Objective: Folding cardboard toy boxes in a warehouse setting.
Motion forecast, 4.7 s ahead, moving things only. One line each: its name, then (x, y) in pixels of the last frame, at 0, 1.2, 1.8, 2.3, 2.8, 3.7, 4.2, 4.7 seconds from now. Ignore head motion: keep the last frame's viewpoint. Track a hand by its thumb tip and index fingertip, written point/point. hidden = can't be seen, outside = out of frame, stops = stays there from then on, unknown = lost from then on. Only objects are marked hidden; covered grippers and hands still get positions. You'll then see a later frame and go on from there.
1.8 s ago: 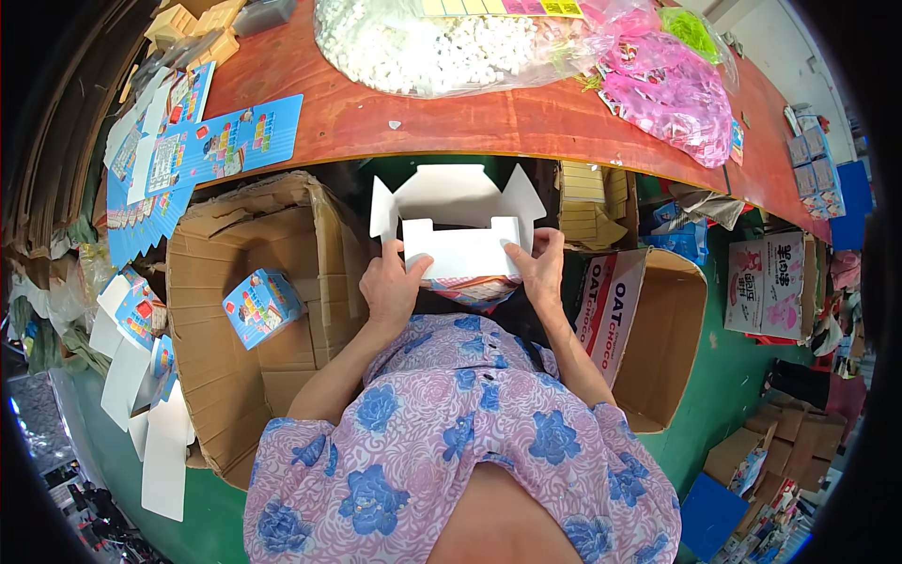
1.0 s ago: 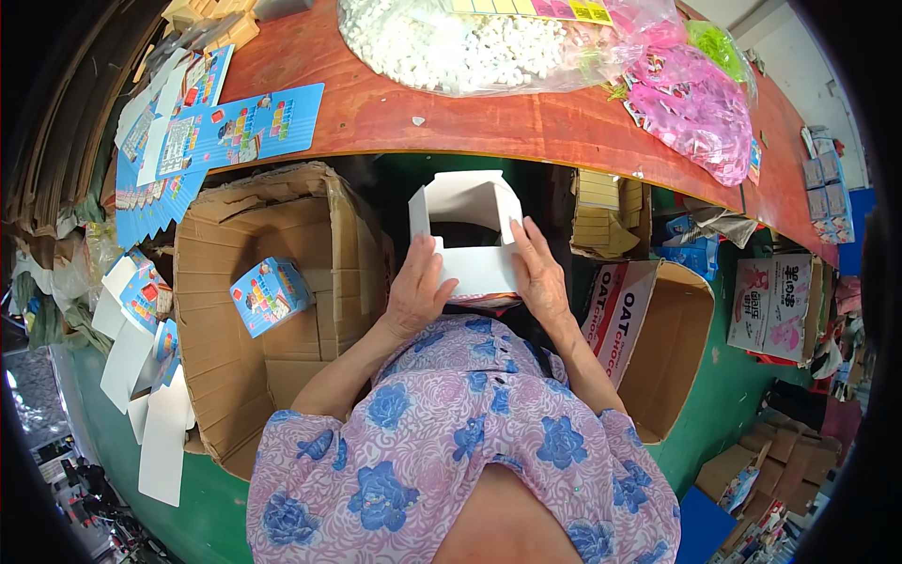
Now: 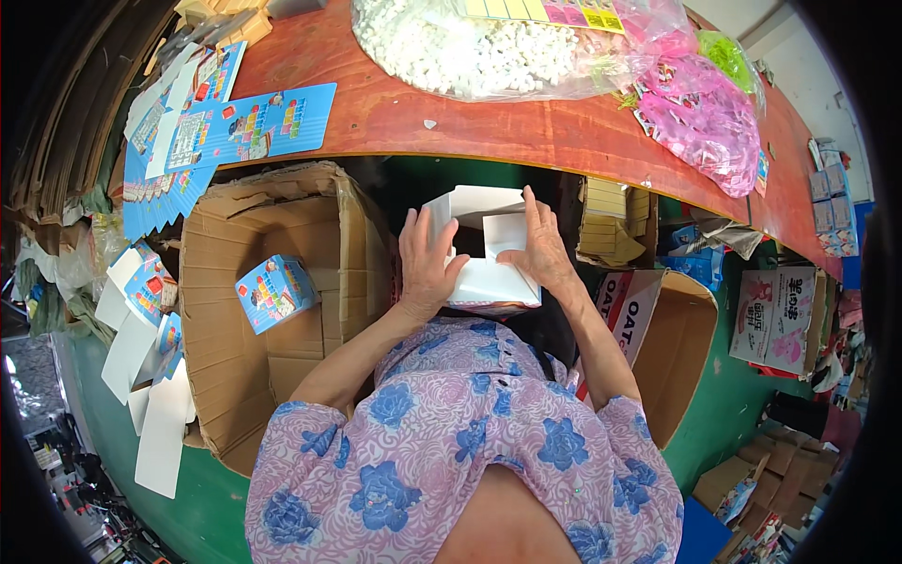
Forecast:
blue and white cardboard toy box: (482, 250) (481, 264) (486, 262) (491, 266) (495, 265) (505, 269) (639, 352) (131, 447)
left hand: (469, 258)/(460, 227) (467, 258)/(420, 207) (461, 269)/(441, 213) (464, 274)/(465, 234) (464, 270)/(473, 253) (484, 260)/(496, 252) (674, 448)/(684, 391) (304, 528)/(257, 476)
right hand: (507, 260)/(531, 190) (517, 289)/(503, 255) (503, 271)/(498, 215) (513, 266)/(505, 205) (504, 265)/(499, 211) (535, 271)/(534, 219) (645, 233)/(648, 202) (594, 187)/(589, 174)

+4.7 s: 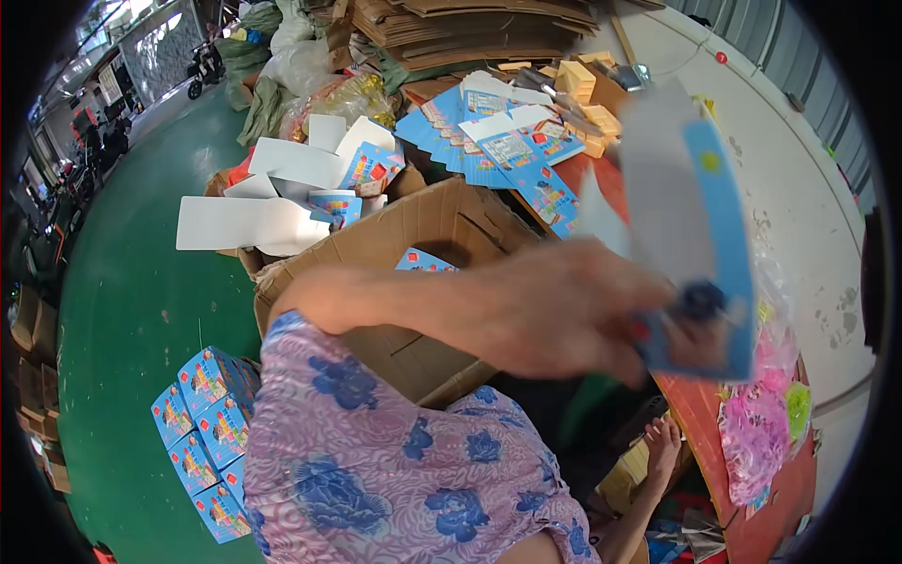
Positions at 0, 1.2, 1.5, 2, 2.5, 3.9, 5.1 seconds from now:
blue and white cardboard toy box: (684, 268) (299, 170) (310, 180) stops
blue and white cardboard toy box: (528, 162) (528, 162) (528, 162) (533, 178) (544, 191) (575, 380) (623, 415)
left hand: (635, 374)/(658, 332) (314, 184)/(307, 165) (388, 180)/(387, 168) (550, 245)/(562, 234) (579, 258)/(582, 252) (554, 308)/(560, 338) (600, 410)/(611, 400)
right hand: (666, 429)/(669, 420) (611, 425)/(609, 422) (604, 425)/(602, 422) (592, 435)/(591, 430) (600, 340)/(589, 335) (611, 492)/(608, 489) (618, 472)/(641, 438)

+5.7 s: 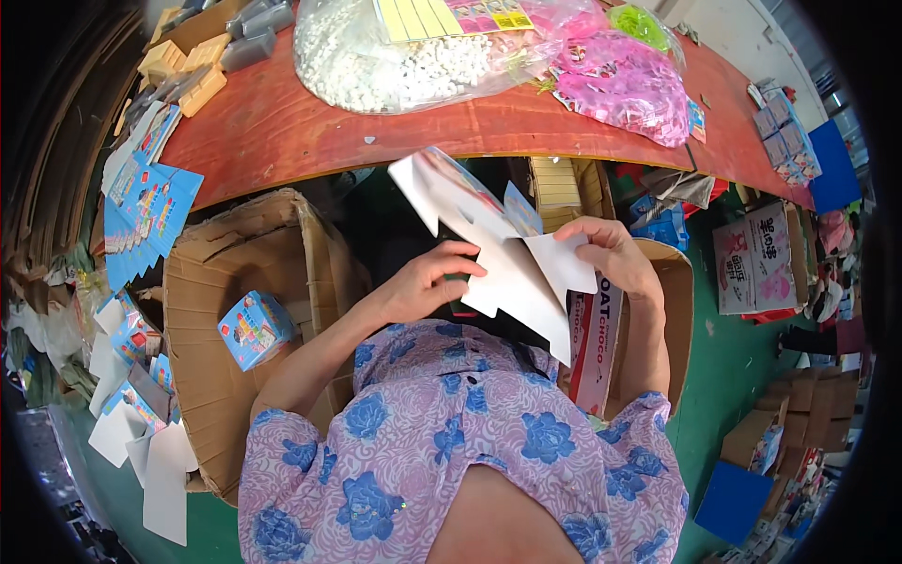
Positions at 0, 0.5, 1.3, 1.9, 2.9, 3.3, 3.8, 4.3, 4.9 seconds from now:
blue and white cardboard toy box: (500, 254) (496, 265) (462, 264) (477, 232) (468, 245) (462, 243) (462, 247) (466, 240) (471, 239)
left hand: (461, 292)/(485, 273) (449, 307)/(456, 293) (432, 289)/(427, 291) (424, 232)/(421, 241) (425, 248)/(407, 259) (425, 245)/(400, 238) (427, 268)/(403, 226) (424, 256)/(425, 219) (450, 243)/(442, 215)
right hand: (588, 258)/(565, 241) (596, 255)/(580, 241) (513, 320)/(504, 306) (519, 272)/(517, 263) (499, 260)/(513, 249) (492, 264)/(500, 254) (518, 246)/(526, 210) (509, 250)/(508, 209) (497, 236)/(523, 203)

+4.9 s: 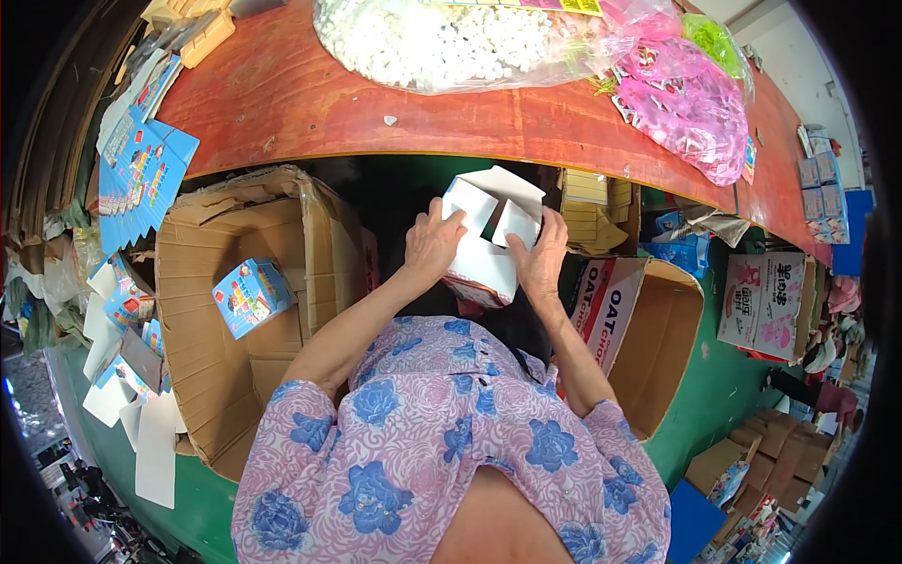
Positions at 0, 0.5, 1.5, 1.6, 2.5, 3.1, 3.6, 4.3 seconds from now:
blue and white cardboard toy box: (489, 237) (488, 243) (468, 263) (468, 264) (465, 266) (466, 265) (466, 267) (514, 359)
left hand: (466, 238)/(461, 206) (469, 242)/(438, 208) (456, 250)/(431, 222) (456, 252)/(436, 223) (447, 264)/(458, 254) unknown
right hand: (518, 238)/(553, 208) (518, 253)/(546, 217) (490, 274)/(491, 230) (488, 277)/(490, 227) (495, 266)/(486, 220) (480, 267)/(488, 218) (489, 263)/(487, 224) (626, 207)/(617, 197)

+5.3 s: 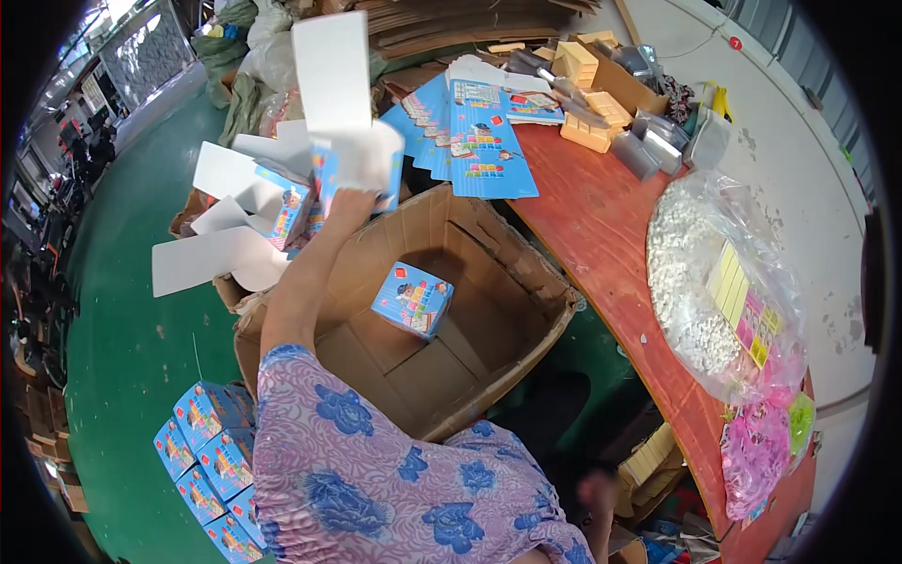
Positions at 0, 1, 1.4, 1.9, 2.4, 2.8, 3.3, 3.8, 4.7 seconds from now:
blue and white cardboard toy box: (352, 158) (365, 173) stops
blue and white cardboard toy box: (486, 124) (486, 124) (486, 124) (485, 131) (487, 129) (496, 124) (520, 210) (537, 281) (579, 390)
left hand: (372, 202)/(369, 201) (459, 203)/(471, 182) (461, 197)/(463, 190) (470, 198)/(471, 194) (487, 181)/(488, 178) (524, 182)/(523, 182) (582, 307)/(582, 304) (587, 401)/(587, 379) (552, 341)/(554, 349)
right hand: (598, 475)/(594, 473) (576, 479)/(573, 478) (570, 483)/(568, 479) (565, 478)/(563, 474) (559, 474)/(558, 469) (560, 466)/(558, 462) (610, 334)/(591, 318) (635, 372)/(635, 356) (625, 488)/(624, 484)

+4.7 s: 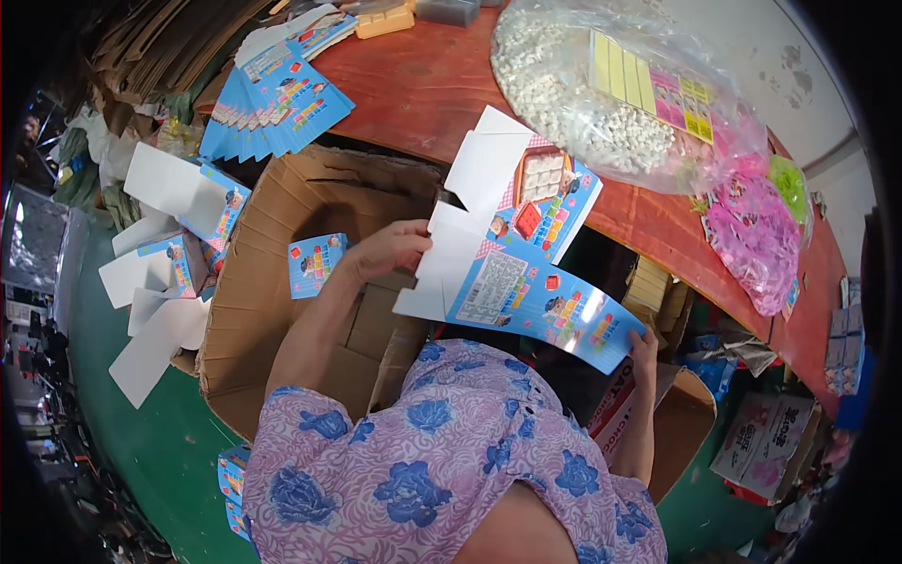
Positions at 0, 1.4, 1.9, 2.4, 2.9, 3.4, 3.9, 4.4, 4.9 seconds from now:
blue and white cardboard toy box: (514, 261) (565, 332) (548, 302) (580, 308) (565, 316) (578, 317) (569, 314) stops
left hand: (438, 233)/(450, 238) (581, 330)/(580, 323) (539, 338)/(543, 322) (567, 326)/(562, 325) (565, 329)/(563, 327) (553, 313)/(547, 314) (536, 302)/(525, 292) (530, 309)/(529, 280) (524, 309)/(515, 283)
right hand: (633, 331)/(631, 327) (644, 338)/(632, 296) (613, 281)/(606, 264) (628, 320)/(634, 302) (587, 374)/(583, 356) (604, 370)/(604, 350) (584, 353)/(598, 345) (583, 350)/(597, 338) (604, 348)/(633, 326)

